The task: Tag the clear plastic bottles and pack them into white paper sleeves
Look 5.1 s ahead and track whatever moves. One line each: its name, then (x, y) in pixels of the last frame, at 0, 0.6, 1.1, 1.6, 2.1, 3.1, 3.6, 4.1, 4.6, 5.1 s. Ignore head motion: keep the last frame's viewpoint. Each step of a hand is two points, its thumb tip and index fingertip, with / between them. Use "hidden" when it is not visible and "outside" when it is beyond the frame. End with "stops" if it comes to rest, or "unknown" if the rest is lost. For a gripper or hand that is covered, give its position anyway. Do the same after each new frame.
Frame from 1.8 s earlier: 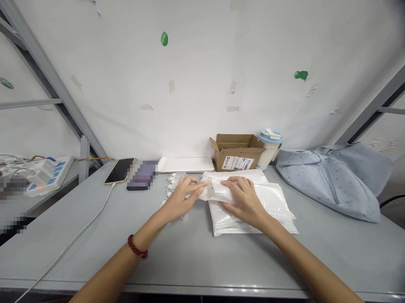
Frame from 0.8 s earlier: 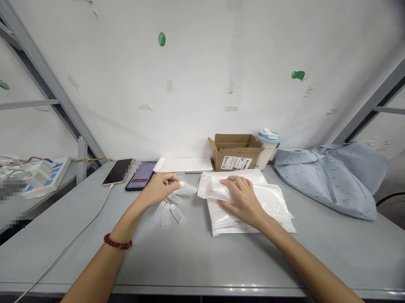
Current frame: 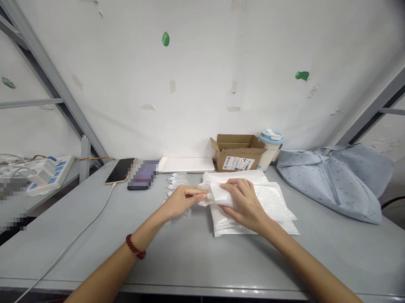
white bubble mailer: (242, 194) (243, 198) (241, 192) (243, 192) (243, 194) (238, 200) (237, 199) (242, 188) (248, 194) (244, 174)
small clear plastic bottle: hidden hidden (182, 208) (188, 189) (204, 196) hidden hidden hidden hidden hidden
left hand: (206, 196)/(211, 199) (212, 199)/(215, 204) (180, 208)/(185, 203) (191, 191)/(193, 188) (207, 199)/(209, 187) (210, 208)/(201, 209) (210, 202)/(204, 207) (200, 183)/(204, 189) (205, 195)/(215, 194) (213, 180)/(212, 181)
right hand: (224, 203)/(221, 188) (222, 207)/(216, 191) (228, 200)/(222, 185) (228, 201)/(221, 186) (227, 203)/(220, 189) (222, 211)/(214, 198) (223, 211)/(212, 197) (231, 198)/(216, 194) (233, 198)/(217, 194) (231, 187)/(227, 178)

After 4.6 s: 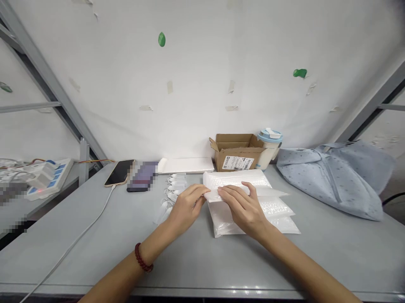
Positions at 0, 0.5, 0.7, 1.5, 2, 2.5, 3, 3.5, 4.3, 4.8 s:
white bubble mailer: (246, 194) (242, 174) (239, 178) (237, 171) stops
white bubble mailer: (185, 165) (185, 165) (185, 165) (191, 164) (178, 163) (202, 177) (212, 175) (244, 198) (239, 193) (239, 192)
small clear plastic bottle: (166, 220) (166, 220) (166, 220) (166, 220) (166, 220) (166, 220) (166, 220) (165, 221) (164, 223) (189, 184)
left hand: (205, 195)/(215, 194) (212, 180)/(212, 181) (204, 179)/(206, 177) (188, 167)/(188, 171) (177, 167)/(178, 169) (210, 202)/(218, 202) (179, 171)/(177, 164) (214, 202)/(212, 205) (175, 217)/(163, 215) (190, 184)/(191, 185)
right hand: (232, 198)/(216, 194) (231, 187)/(226, 178) (229, 191)/(227, 181) (236, 185)/(233, 178) (236, 183)/(234, 187) (230, 190)/(224, 178) (242, 191)/(222, 178) (224, 212)/(214, 184) (228, 200)/(221, 184) (228, 200)/(221, 184)

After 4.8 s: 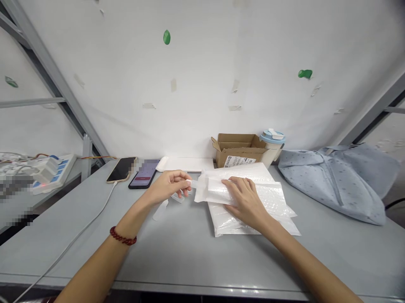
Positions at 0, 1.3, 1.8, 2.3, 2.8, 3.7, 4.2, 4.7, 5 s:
white bubble mailer: (241, 192) (241, 194) (242, 195) (242, 195) (239, 188) (252, 187) (245, 176) stops
small clear plastic bottle: (160, 210) (173, 211) (202, 194) hidden hidden hidden hidden hidden hidden
left hand: (192, 183)/(192, 183) (179, 203)/(176, 206) (204, 197)/(206, 195) (205, 198)/(206, 205) (206, 187)/(199, 202) (207, 186)/(211, 186) (210, 184)/(211, 179) (157, 169)/(163, 165) (155, 171)/(161, 166)
right hand: (229, 200)/(223, 183) (230, 199)/(222, 184) (229, 200)/(222, 186) (228, 203)/(219, 189) (237, 195)/(223, 181) (235, 194)/(226, 187) (223, 193)/(223, 181) stops

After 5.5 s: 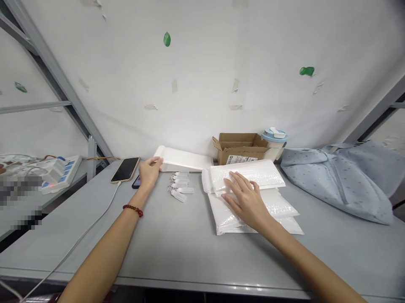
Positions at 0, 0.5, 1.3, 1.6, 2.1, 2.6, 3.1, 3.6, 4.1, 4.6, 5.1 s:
white bubble mailer: (184, 160) (167, 156) (224, 169) (242, 186) (240, 172) (239, 184) (240, 183) (244, 185) stops
small clear plastic bottle: (178, 196) (178, 196) (178, 196) (178, 196) (178, 196) (178, 196) (178, 196) (180, 198) (185, 174) (199, 181) (203, 181)
left hand: (161, 160)/(160, 158) (140, 150)/(131, 155) (187, 169)/(181, 170) (204, 182)/(200, 179) (205, 180)/(203, 189) (205, 187)/(199, 201) (177, 186)/(180, 188) (179, 202)/(182, 197) (188, 176)/(188, 175) (199, 184)/(196, 179) (200, 185)/(197, 178)
right hand: (225, 194)/(225, 182) (226, 193)/(224, 182) (233, 192)/(239, 176) (222, 200)/(228, 172) (217, 187)/(211, 159) (222, 192)/(213, 173) (225, 191)/(222, 173) (231, 190)/(225, 176) (228, 192)/(221, 177) stops

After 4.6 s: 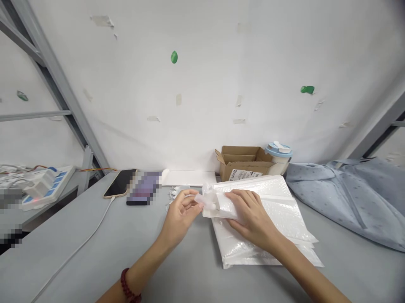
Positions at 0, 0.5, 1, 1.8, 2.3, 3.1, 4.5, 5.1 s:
white bubble mailer: (251, 209) (252, 208) (252, 207) (251, 211) (252, 210) (252, 219) (251, 219) (245, 224)
small clear plastic bottle: hidden hidden hidden (187, 214) (202, 207) hidden hidden hidden
left hand: (203, 204)/(199, 196) (204, 204)/(200, 196) (202, 205)/(201, 210) (188, 217)/(185, 219) (196, 210)/(196, 211) (210, 223)/(211, 240) (213, 219)/(215, 216) (218, 229)/(217, 227)
right hand: (233, 215)/(224, 197) (232, 215)/(225, 197) (232, 216)/(224, 198) (230, 216)/(226, 195) (232, 215)/(227, 196) (226, 225)/(215, 211) (227, 231)/(219, 199) (227, 235)/(209, 210)

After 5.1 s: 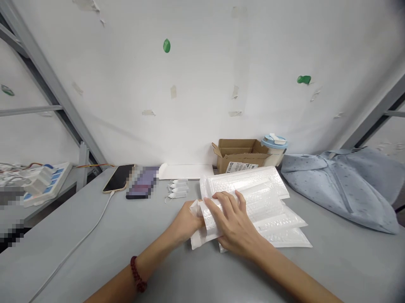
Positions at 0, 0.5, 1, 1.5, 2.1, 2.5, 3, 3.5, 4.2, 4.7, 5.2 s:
white bubble mailer: (240, 212) (240, 207) (258, 211) (260, 208) (261, 218) (258, 206) stops
white bubble mailer: (185, 172) (185, 172) (185, 172) (185, 172) (185, 172) (185, 172) (185, 172) (186, 172) (176, 167) (165, 168) (161, 180)
left hand: (215, 218)/(214, 216) (206, 199)/(207, 200) (207, 209)/(215, 199) (208, 205)/(214, 207) (221, 222)/(214, 236) (195, 192)/(197, 197) (150, 185)/(158, 176) (158, 188)/(167, 175) (155, 170)/(151, 163) (136, 166)/(136, 167) (129, 170)/(128, 170)
right hand: (223, 223)/(206, 200) (225, 216)/(205, 201) (228, 212)/(216, 209) (228, 224)/(219, 221) (218, 209)/(216, 208) (221, 207)/(220, 206) stops

